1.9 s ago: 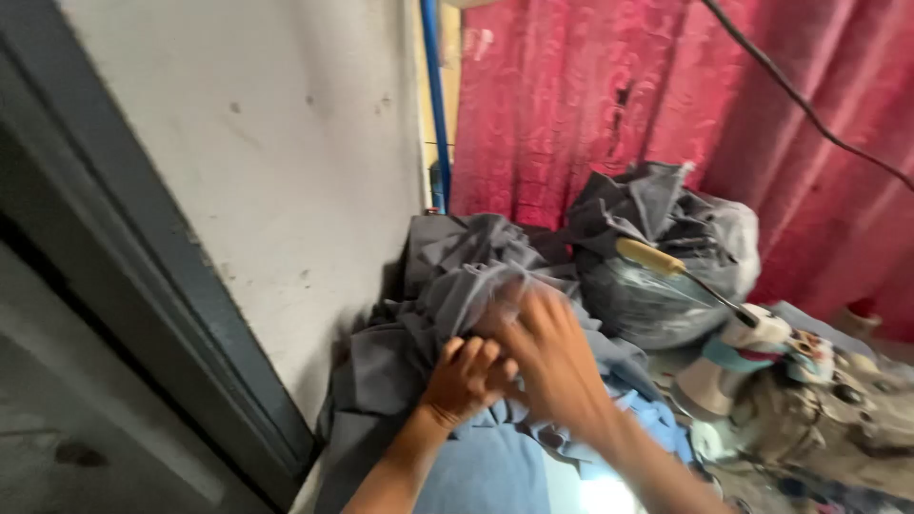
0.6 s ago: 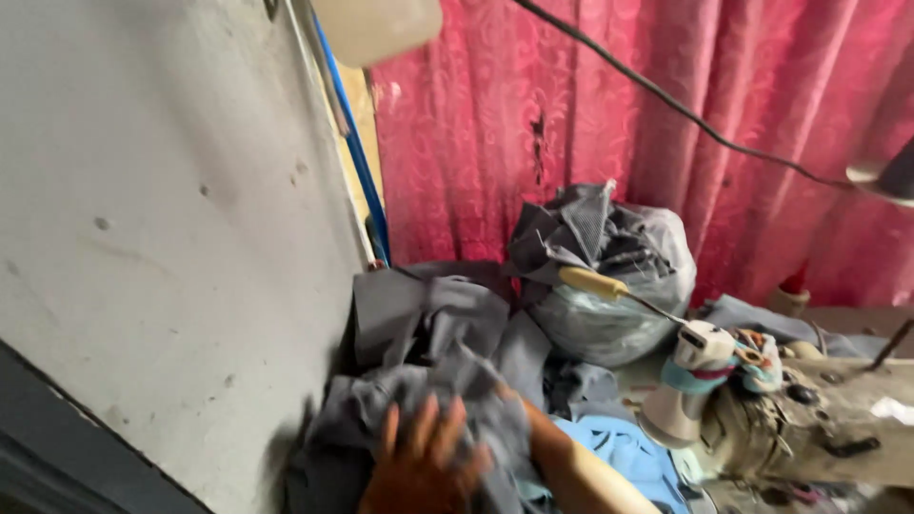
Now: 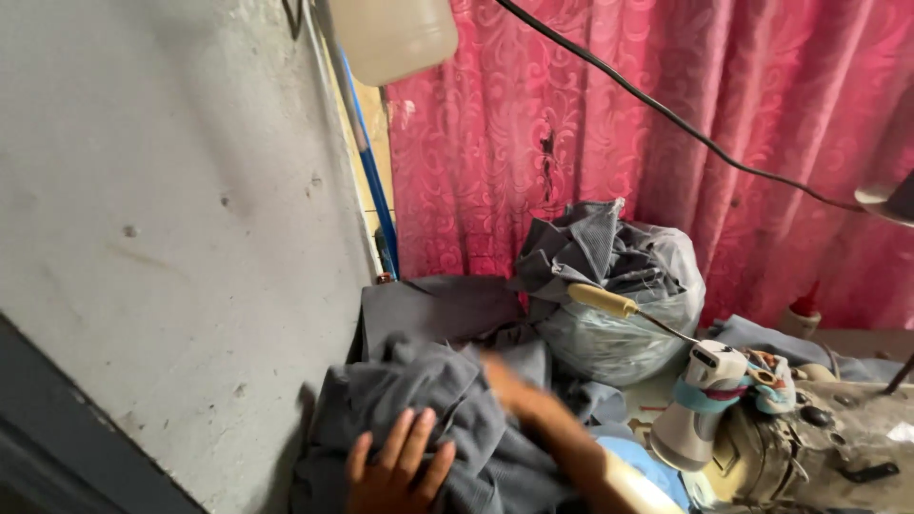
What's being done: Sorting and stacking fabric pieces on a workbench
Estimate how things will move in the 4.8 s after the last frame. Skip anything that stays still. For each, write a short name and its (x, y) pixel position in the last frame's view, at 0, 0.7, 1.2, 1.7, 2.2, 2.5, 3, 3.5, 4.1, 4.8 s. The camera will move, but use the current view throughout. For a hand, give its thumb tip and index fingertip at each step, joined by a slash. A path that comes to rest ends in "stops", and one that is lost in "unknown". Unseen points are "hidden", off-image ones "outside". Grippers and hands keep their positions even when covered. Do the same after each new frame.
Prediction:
crumpled heap of gray ribbed fabric: (428, 421) (441, 428) (450, 424) (452, 427) (448, 433) (456, 432) (445, 422) (441, 415) (447, 419) (446, 426)
plastic bag of gray fabric: (611, 293) (611, 293) (611, 293) (630, 294) (641, 295) stops
left hand: (446, 472)/(447, 440) (394, 424)/(397, 409) (381, 426)/(391, 402) (382, 428)/(389, 400) (388, 430)/(393, 399) (388, 427)/(397, 402) (387, 431)/(397, 409) (389, 416)/(396, 403) (391, 422)/(399, 402) (391, 425)/(397, 403)
right hand: (467, 341)/(459, 331) (487, 416)/(487, 403) (456, 304)/(474, 285) (540, 255)/(548, 247) (524, 247)/(565, 232) (465, 246)/(469, 252) (474, 280)/(510, 290) (483, 281)/(507, 300) (479, 289)/(485, 312) (490, 291)/(498, 319)

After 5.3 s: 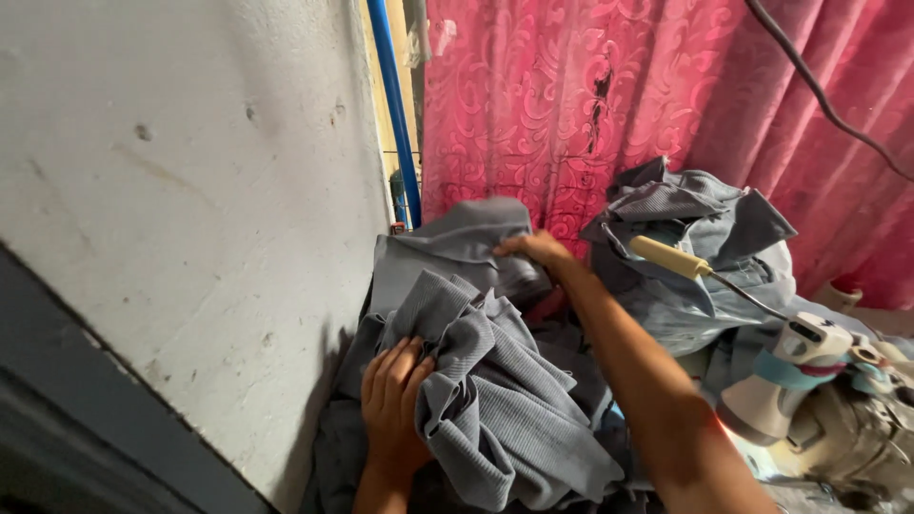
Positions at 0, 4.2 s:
stack of flat gray fabric panels: (457, 254) outside
left hand: (425, 389)/(432, 361) outside

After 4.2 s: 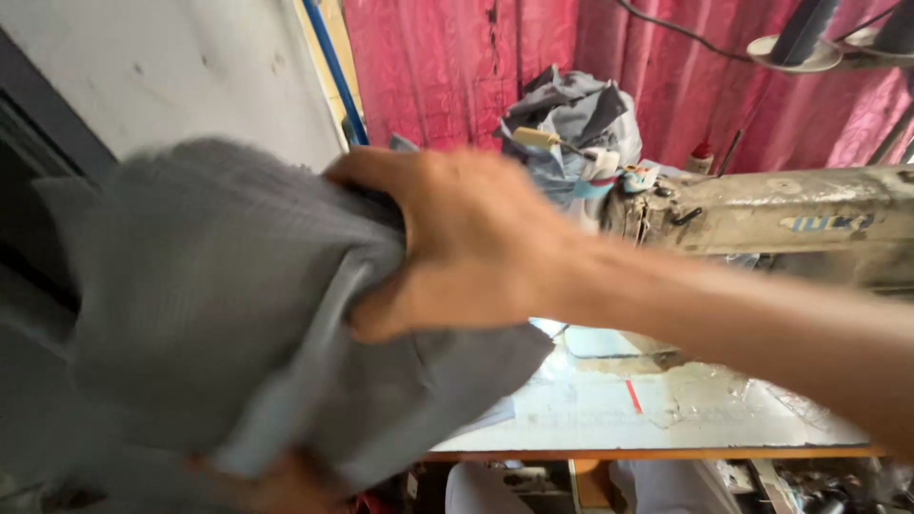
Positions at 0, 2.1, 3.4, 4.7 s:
stack of flat gray fabric panels: (271, 328) (406, 337) (420, 347) (420, 347)
left hand: (245, 417)/(145, 447) (362, 359)/(357, 349) (379, 227)/(369, 208) (545, 284)/(542, 280)
right hand: (379, 329)/(348, 204) (574, 382)/(566, 366) (692, 351)/(690, 344) (694, 353)/(694, 344)

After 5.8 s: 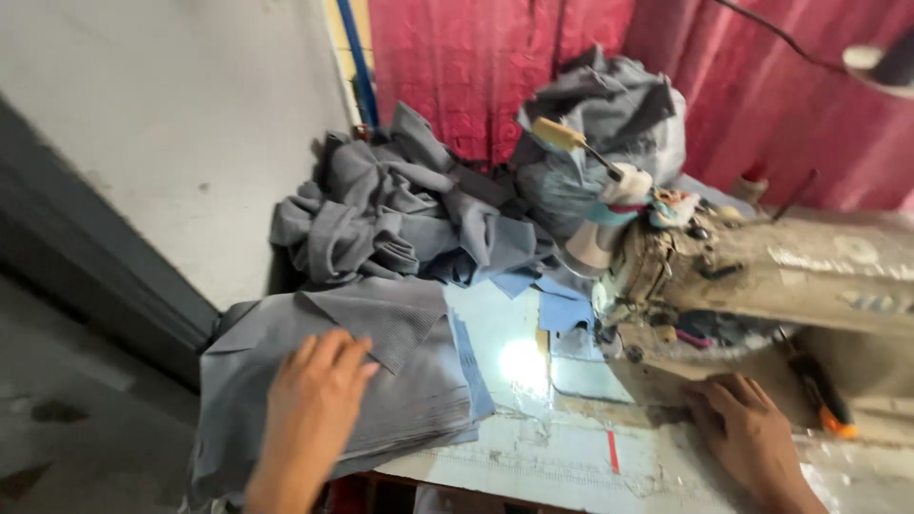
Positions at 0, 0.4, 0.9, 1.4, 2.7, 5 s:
stack of flat gray fabric panels: (336, 388) (336, 388) (336, 388) (319, 378) (311, 347) (311, 347)
single gray ribbed fabric piece: (374, 320) (397, 320) (586, 471) (426, 456) (616, 430) (566, 433)
left hand: (373, 369)/(370, 344) (362, 294)/(387, 290) (421, 444)/(452, 437) (343, 343)/(313, 292) (579, 465)/(583, 417) (557, 493)/(550, 467)
right hand: (694, 404)/(691, 392) (666, 415)/(669, 402) (568, 473)/(560, 442) (419, 415)/(388, 397) (702, 469)/(712, 407) unknown

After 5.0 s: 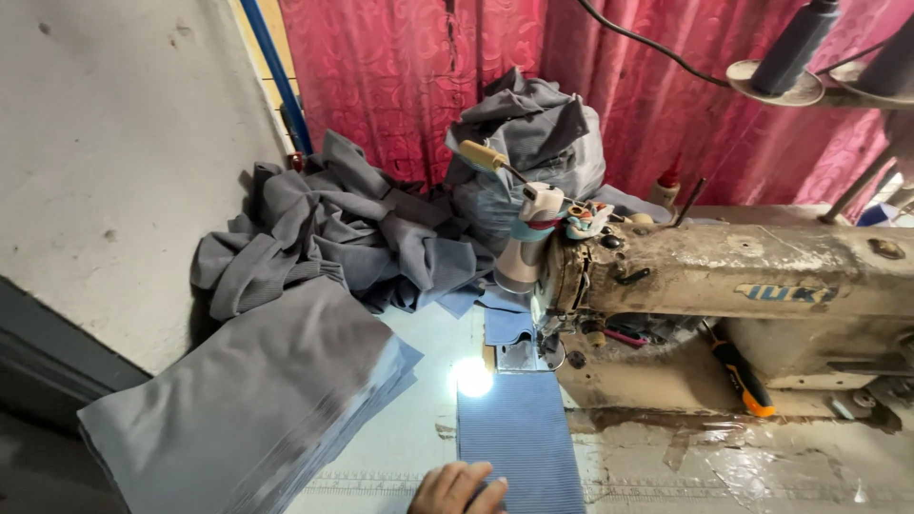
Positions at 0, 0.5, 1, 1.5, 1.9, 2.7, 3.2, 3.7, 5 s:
single gray ribbed fabric piece: (517, 443) (521, 445) (540, 447) (545, 424) (549, 415) (546, 408) (543, 413) (538, 396) (512, 331)
left hand: (513, 504)/(505, 479) (449, 447)/(451, 432) (555, 451)/(553, 394) (562, 430)/(555, 375) (562, 426)/(557, 372) (560, 419)/(559, 368) (552, 417)/(551, 382) (555, 439)/(560, 390) (530, 343)/(538, 318)

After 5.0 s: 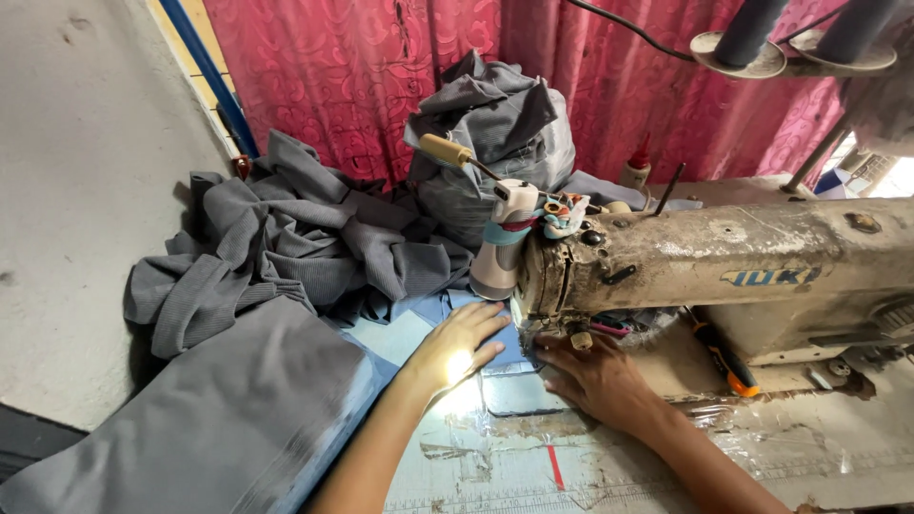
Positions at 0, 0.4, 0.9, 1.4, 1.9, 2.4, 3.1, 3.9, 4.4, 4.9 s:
left hand: (503, 345)/(509, 317) (501, 333)/(503, 307) (492, 272)/(490, 263) (409, 351)/(416, 341) (445, 304)/(456, 304) (459, 329)/(460, 292) (471, 317)/(457, 293) (462, 314)/(450, 287) (465, 320)/(446, 283) (470, 346)/(490, 319)
right hand: (546, 382)/(538, 350) (544, 371)/(535, 334) (555, 366)/(545, 335) (554, 367)/(546, 331) (566, 366)/(552, 337) (564, 363)/(571, 330) (572, 356)/(585, 341) (571, 348)/(582, 334) (567, 354)/(589, 338) (574, 345)/(593, 332)

